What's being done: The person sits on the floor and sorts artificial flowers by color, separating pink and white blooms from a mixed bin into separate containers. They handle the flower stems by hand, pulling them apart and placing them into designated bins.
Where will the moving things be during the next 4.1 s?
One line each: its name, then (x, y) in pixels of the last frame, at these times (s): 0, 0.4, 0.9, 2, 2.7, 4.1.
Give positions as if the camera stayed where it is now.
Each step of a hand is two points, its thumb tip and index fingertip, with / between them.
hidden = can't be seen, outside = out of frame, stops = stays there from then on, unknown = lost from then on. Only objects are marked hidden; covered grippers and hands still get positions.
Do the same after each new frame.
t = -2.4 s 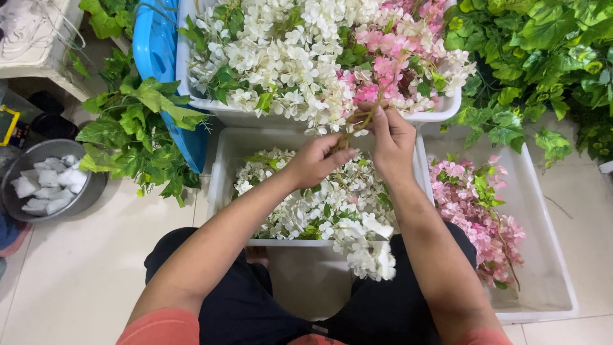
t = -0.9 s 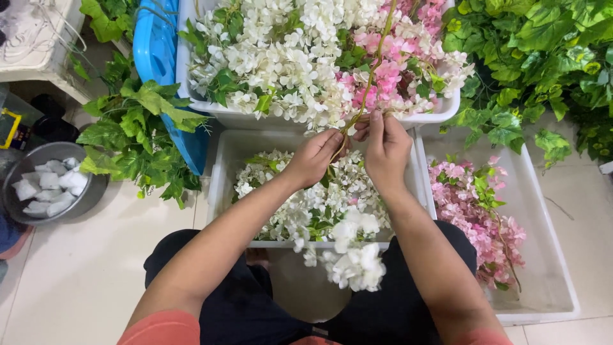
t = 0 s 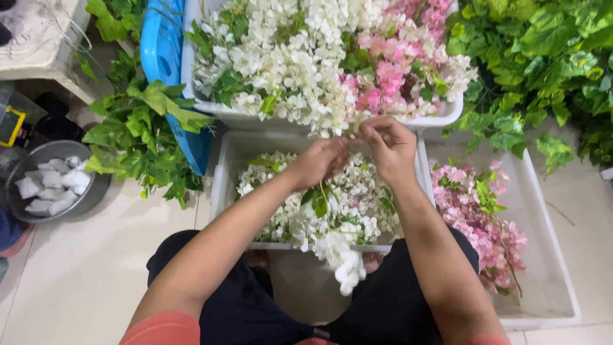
left hand: (348, 135)/(339, 158) (351, 133)/(342, 156) (355, 139)/(349, 167) (354, 147)/(345, 167) (363, 159)/(353, 183) (353, 142)/(347, 169)
right hand: (365, 129)/(362, 129) (363, 136)/(365, 115) (373, 125)/(363, 126) (372, 123)/(361, 137) (380, 131)/(391, 126) (383, 121)/(383, 111)

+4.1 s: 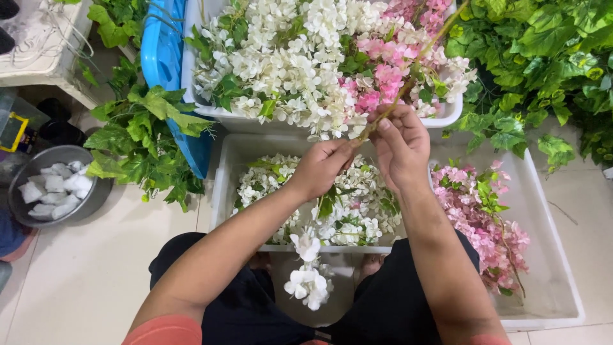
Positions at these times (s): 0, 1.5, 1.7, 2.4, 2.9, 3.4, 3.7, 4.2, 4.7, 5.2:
white artificial flower branch: (324, 209) (322, 208) (322, 208) (317, 206) (312, 206) (313, 209) (314, 208) (310, 198) stops
left hand: (353, 143)/(348, 170) (363, 146)/(351, 174) (366, 146)/(354, 174) (349, 137)/(335, 165) (354, 135)/(340, 167) (367, 145)/(361, 174) (356, 139)/(359, 149) (351, 135)/(359, 138) (355, 141)/(359, 136) (351, 138)/(362, 144)
right hand: (383, 121)/(384, 111) (381, 133)/(376, 129) (398, 130)/(384, 130) (368, 131)/(357, 119) (370, 132)/(374, 155) (373, 129)/(363, 139) (372, 130)/(365, 142) (369, 126)/(369, 153) (357, 136)/(366, 148) (375, 121)/(375, 144)

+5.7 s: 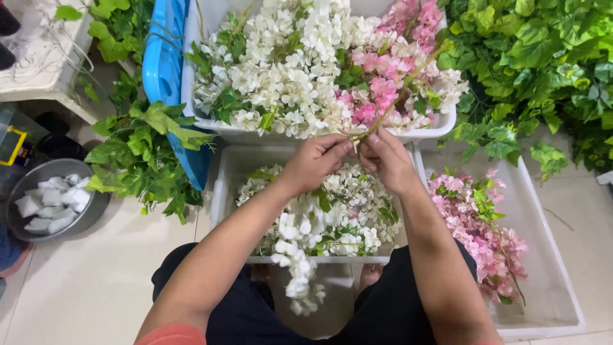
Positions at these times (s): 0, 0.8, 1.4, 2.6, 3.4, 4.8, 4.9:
white artificial flower branch: (308, 206) (303, 200) (327, 216) (323, 207) (332, 198) (355, 164) (355, 164)
left hand: (346, 144)/(355, 151) (346, 143)/(346, 146) (355, 145)/(354, 169) (368, 148)/(362, 166) (353, 157)/(355, 143) (305, 128)/(309, 112) (299, 126)/(302, 107)
right hand: (376, 134)/(370, 144) (367, 121)/(371, 153) (396, 140)/(368, 134) (387, 123)/(377, 146) (366, 120)/(347, 124) (380, 118)/(373, 109) (382, 115)/(374, 109)

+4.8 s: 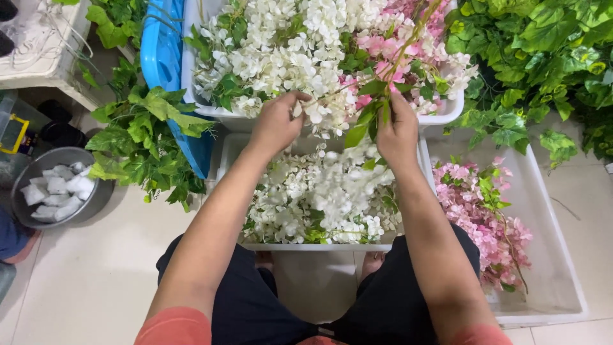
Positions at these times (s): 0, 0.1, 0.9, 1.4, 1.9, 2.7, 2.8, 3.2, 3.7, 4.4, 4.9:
white artificial flower branch: (356, 153) (356, 153) (338, 157) (329, 148) (331, 153) (337, 151) (333, 153) (346, 153) (339, 150) (349, 151) (355, 142)
left hand: (305, 118)/(309, 101) (300, 115)/(303, 96) (334, 118)/(333, 110) (321, 109)/(318, 104) (327, 105)/(325, 104) (321, 109)/(318, 102) (324, 115)/(319, 107) (325, 118)/(328, 111) (323, 116)/(314, 117) (359, 165)/(351, 142) (308, 131)/(305, 124)
right hand: (382, 106)/(374, 97) (384, 104)/(376, 97) (354, 128)/(353, 113) (359, 121)/(345, 107) (342, 118)/(332, 120) (380, 117)/(365, 107) (373, 111)/(359, 99) (356, 124)/(350, 125) (353, 118)/(348, 124) (372, 113)/(365, 118) (388, 110)/(390, 116)

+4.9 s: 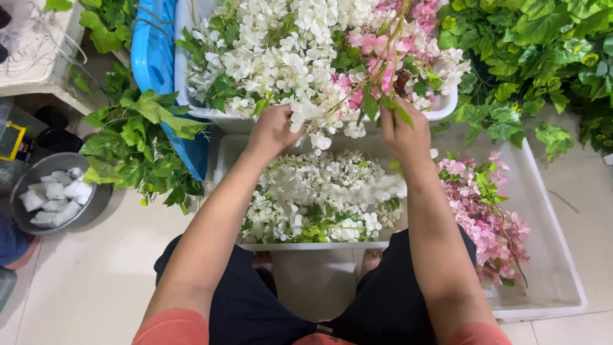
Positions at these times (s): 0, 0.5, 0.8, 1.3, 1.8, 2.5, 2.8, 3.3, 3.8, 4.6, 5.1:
white artificial flower branch: (350, 139) (351, 136) (338, 140) (333, 140) (321, 152) (311, 160) (307, 155) (325, 141) (325, 107) (329, 80) (291, 100)
left hand: (303, 129)/(300, 123) (312, 150)/(296, 143) (330, 158)/(324, 124) (283, 156)/(279, 144) (340, 123)/(336, 120) (325, 157)/(326, 137) (327, 146)/(325, 112) (328, 153)/(319, 115) (293, 134)/(292, 112) (283, 110)/(270, 95) (247, 75)/(252, 79)
right hand: (382, 106)/(385, 112) (382, 108)/(377, 114) (364, 118)/(357, 121) (358, 120)/(352, 120) (328, 150)/(329, 147) (340, 142)/(340, 133) (354, 134)/(355, 129) (374, 118)/(375, 113) (397, 111)/(387, 107) (418, 97)/(407, 108) (307, 160)/(338, 114)

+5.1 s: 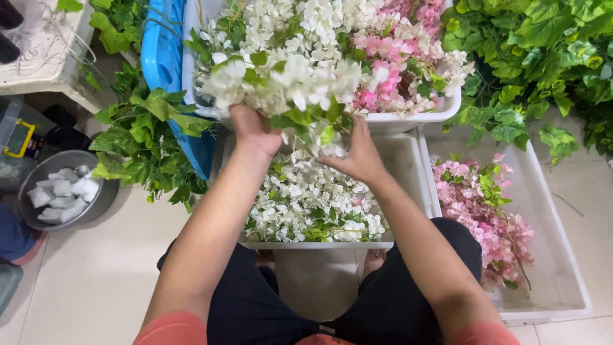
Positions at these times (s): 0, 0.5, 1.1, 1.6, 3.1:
white artificial flower branch: (299, 101) (302, 105) (352, 87) (324, 135) (323, 174)
left hand: (256, 75)/(261, 79) (270, 87)/(278, 82) (314, 121)/(334, 96) (303, 138)/(329, 93) (327, 150)/(342, 134)
right hand: (313, 159)/(345, 115) (325, 152)/(328, 138) (380, 122)/(398, 124) (363, 164)/(367, 163) (371, 177)/(365, 151)

